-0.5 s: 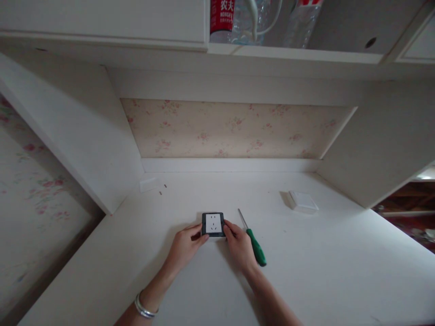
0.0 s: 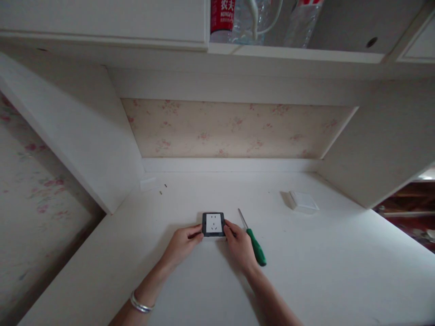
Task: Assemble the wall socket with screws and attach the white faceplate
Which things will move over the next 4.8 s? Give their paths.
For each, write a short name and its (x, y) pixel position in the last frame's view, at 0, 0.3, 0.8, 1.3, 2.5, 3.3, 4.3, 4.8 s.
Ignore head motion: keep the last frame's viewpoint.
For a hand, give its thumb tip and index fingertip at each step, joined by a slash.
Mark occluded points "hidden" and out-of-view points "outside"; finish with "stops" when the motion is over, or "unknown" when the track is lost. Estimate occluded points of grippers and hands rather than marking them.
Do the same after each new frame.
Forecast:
small metal screw: (160, 193) (160, 193) (160, 193) (160, 193) (164, 192) (196, 207) (203, 220) (204, 219)
left hand: (203, 236)/(208, 223) (204, 235)/(208, 223) (204, 236)/(209, 224) (195, 223)/(198, 223) (167, 193)/(165, 194) (194, 212)/(196, 207) (202, 221)/(203, 221) (202, 221)/(205, 217)

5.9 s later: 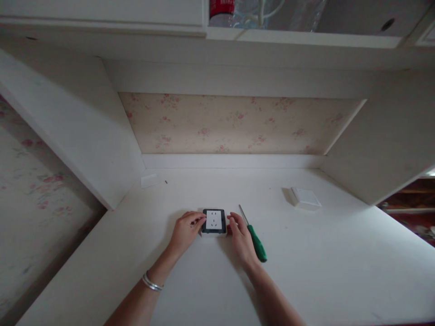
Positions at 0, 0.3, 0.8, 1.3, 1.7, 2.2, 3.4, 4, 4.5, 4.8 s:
right hand: (232, 218)/(230, 213) (232, 218)/(229, 214) (232, 218)/(229, 214) (231, 218)/(228, 216) (229, 221)/(227, 215) (225, 226)/(223, 215) (220, 230)/(220, 215) stops

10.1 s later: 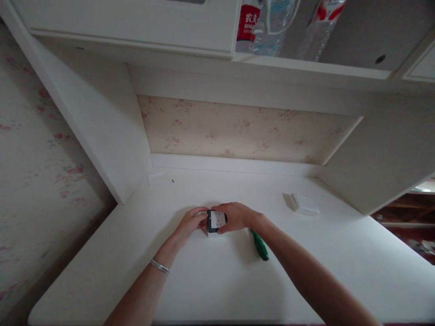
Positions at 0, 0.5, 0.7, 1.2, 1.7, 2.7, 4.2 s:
left hand: (209, 214)/(210, 209) (210, 219)/(210, 210) (208, 217)/(209, 209) (210, 219)/(210, 209) (210, 215)/(208, 209) (200, 208)/(201, 207) (209, 222)/(207, 212)
right hand: (219, 234)/(210, 212) (219, 234)/(209, 210) (220, 235)/(210, 211) (216, 236)/(210, 212) (212, 234)/(208, 210) (224, 231)/(219, 205) (220, 238)/(214, 213)

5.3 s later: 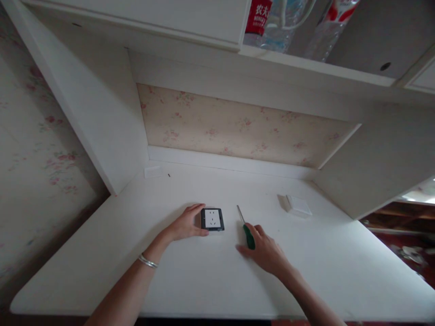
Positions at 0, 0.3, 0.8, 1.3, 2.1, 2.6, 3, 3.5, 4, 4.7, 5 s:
green-handled screwdriver: (247, 231) (254, 220) (225, 202) (214, 199) (207, 198) (204, 198) stops
right hand: (242, 244)/(246, 224) (259, 223)/(259, 220) (231, 198)/(232, 196) (220, 194)/(219, 193) (202, 190)/(206, 183) (204, 203)/(198, 190) (201, 199)/(206, 188) (201, 201)/(199, 185) (198, 200)/(203, 185) (201, 199)/(207, 186) (199, 195)/(205, 187)

